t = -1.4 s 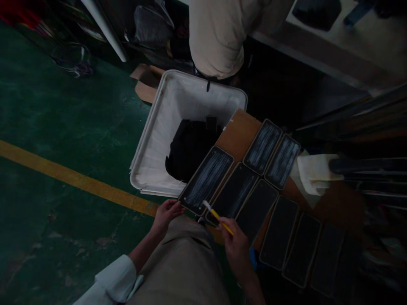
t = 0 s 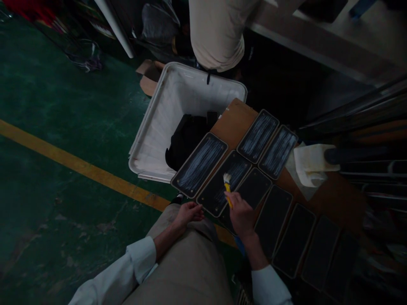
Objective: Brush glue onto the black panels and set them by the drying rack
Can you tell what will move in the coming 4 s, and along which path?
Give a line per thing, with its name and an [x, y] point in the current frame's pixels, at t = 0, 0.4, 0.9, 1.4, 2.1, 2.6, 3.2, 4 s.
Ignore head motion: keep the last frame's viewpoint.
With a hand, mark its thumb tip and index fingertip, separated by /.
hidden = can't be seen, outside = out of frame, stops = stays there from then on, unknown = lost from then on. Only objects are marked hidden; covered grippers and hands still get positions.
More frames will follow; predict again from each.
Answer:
yellow-handled glue brush: [228, 190] [218, 208] [241, 166] [209, 210] [224, 191] [280, 204] [256, 226] [251, 247]
left hand: [204, 205]/[202, 209] [204, 205]/[201, 209] [204, 204]/[201, 208] [204, 204]/[201, 208] [204, 205]/[200, 209] [204, 210]/[202, 213] [230, 225]/[228, 226] [228, 226]/[227, 226]
right hand: [231, 199]/[225, 193] [225, 213]/[220, 209] [241, 174]/[238, 168] [214, 217]/[208, 212] [227, 201]/[221, 195] [281, 213]/[278, 205] [260, 238]/[254, 229] [256, 257]/[249, 249]

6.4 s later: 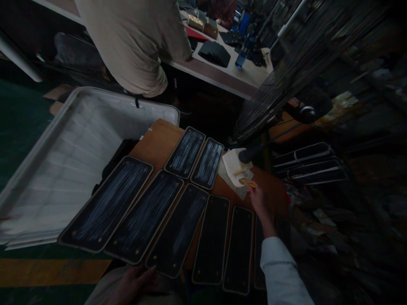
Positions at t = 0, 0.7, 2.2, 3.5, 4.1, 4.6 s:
yellow-handled glue brush: [249, 184] [255, 191] [257, 192] [245, 202] [201, 217] [193, 226]
right hand: [249, 185]/[246, 183] [257, 196]/[255, 192] [266, 193]/[266, 196] [245, 209]/[243, 203] [203, 227]/[202, 219] [194, 238]/[192, 229]

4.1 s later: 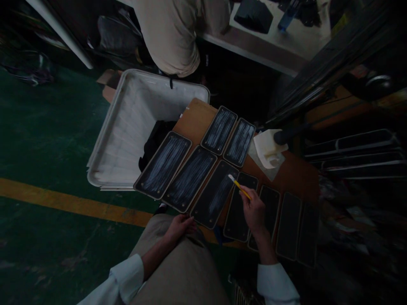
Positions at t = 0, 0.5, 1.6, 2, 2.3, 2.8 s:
yellow-handled glue brush: [239, 186] [230, 192] [227, 184] [205, 232] [228, 177] [203, 222]
right hand: [241, 193]/[239, 187] [232, 201]/[230, 194] [227, 191]/[225, 186] [212, 238]/[205, 231] [229, 185]/[226, 179] [208, 230]/[202, 224]

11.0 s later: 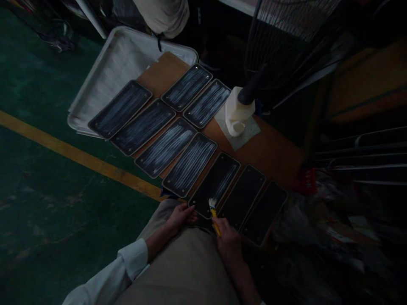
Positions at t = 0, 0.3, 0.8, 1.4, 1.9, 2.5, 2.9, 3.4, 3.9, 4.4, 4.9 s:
yellow-handled glue brush: [214, 216] [220, 206] [222, 185] [225, 178] [203, 207] [206, 196] [228, 204] [271, 189] [253, 218] [263, 201] [248, 244]
right hand: [219, 225]/[212, 218] [223, 216]/[218, 209] [223, 193]/[219, 187] [226, 186]/[223, 180] [208, 216]/[201, 211] [210, 206]/[203, 199] [232, 213]/[228, 207] [272, 197]/[269, 190] [256, 230]/[250, 220] [265, 210]/[261, 203] [253, 252]/[246, 245]

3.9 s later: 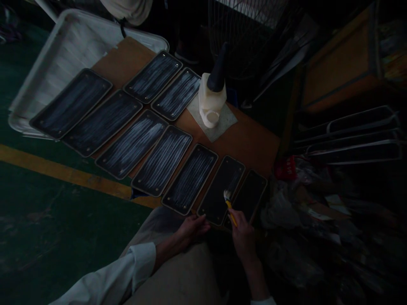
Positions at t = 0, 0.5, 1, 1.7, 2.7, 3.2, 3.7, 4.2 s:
yellow-handled glue brush: [230, 208] [239, 189] [224, 235] [236, 186] [245, 171] [216, 220] [239, 178] [217, 204]
right hand: [233, 219]/[227, 211] [241, 198]/[238, 191] [228, 242]/[223, 236] [239, 195]/[234, 189] [247, 177]/[244, 172] [220, 227]/[214, 223] [244, 182]/[241, 178] [221, 214]/[215, 211]

